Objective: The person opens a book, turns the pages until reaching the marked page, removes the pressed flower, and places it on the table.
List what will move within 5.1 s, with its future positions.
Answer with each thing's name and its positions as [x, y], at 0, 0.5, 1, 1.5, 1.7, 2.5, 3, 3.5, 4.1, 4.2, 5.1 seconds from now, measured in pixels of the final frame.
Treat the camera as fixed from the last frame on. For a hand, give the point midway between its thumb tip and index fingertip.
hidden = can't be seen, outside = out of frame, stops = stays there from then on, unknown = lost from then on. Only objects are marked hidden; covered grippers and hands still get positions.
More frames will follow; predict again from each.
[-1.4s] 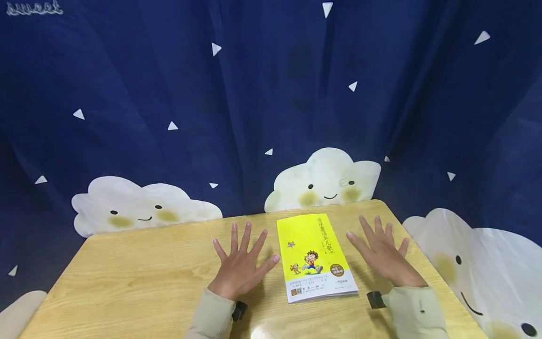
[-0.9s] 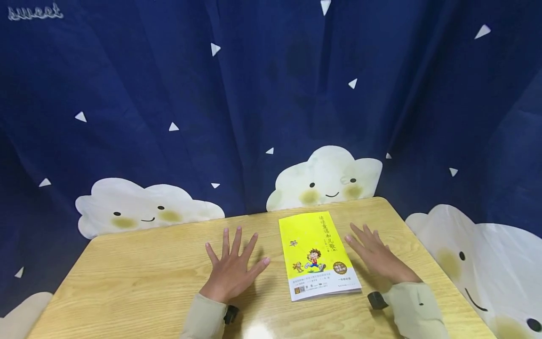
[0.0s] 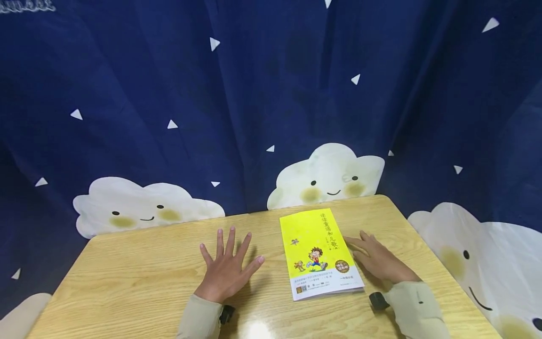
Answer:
children's book with yellow cover: [319, 252] [319, 250] [311, 252] [307, 253] [298, 254] [292, 256] stops
right hand: [351, 245] [344, 234] [315, 239] [287, 259] [282, 264] [272, 273] [299, 241] [327, 235] [330, 231] [329, 232] [324, 241]

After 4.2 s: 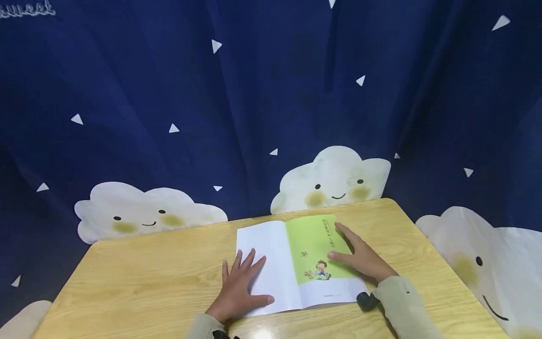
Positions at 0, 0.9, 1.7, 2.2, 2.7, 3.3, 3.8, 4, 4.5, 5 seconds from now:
right hand: [335, 237] [329, 246] [331, 247] [333, 237] [341, 234] [343, 227] [314, 251] [301, 258] [285, 265] [281, 270]

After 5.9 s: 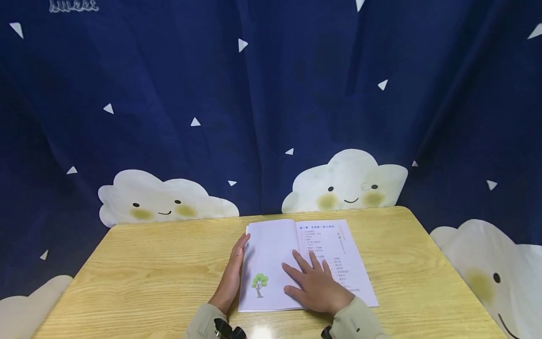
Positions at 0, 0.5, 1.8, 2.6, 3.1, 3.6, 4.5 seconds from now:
left hand: [248, 241] [274, 265] [277, 273] [277, 274] unknown
right hand: [286, 275] [286, 275] [336, 243] [336, 248] [338, 251] [338, 252] [340, 239]

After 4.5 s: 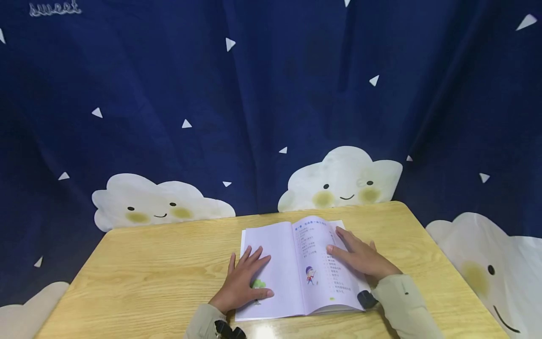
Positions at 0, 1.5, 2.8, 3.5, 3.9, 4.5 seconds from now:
right hand: [336, 236] [343, 217] [296, 261] [288, 270] [285, 274] [282, 275]

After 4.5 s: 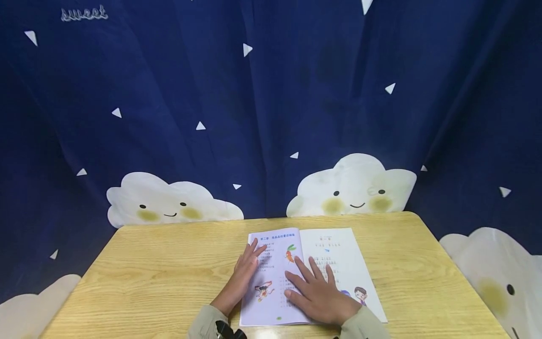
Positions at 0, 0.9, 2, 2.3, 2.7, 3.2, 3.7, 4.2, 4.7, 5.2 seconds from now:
left hand: [263, 251] [284, 278] stops
right hand: [289, 281] [289, 280] [340, 252] [337, 254] [337, 256] [339, 256] stops

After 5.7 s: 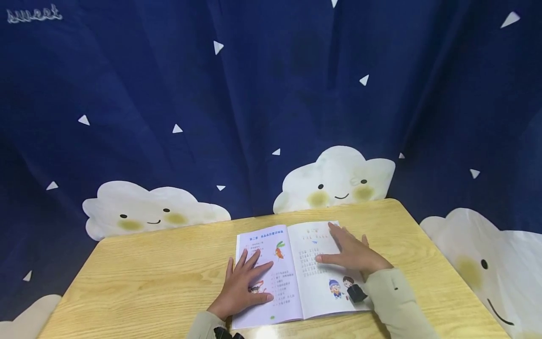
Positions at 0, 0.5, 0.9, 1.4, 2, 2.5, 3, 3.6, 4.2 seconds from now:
right hand: [327, 239] [327, 241] [319, 245] [314, 241] [329, 225] [329, 221] [319, 228] [297, 257] [289, 265]

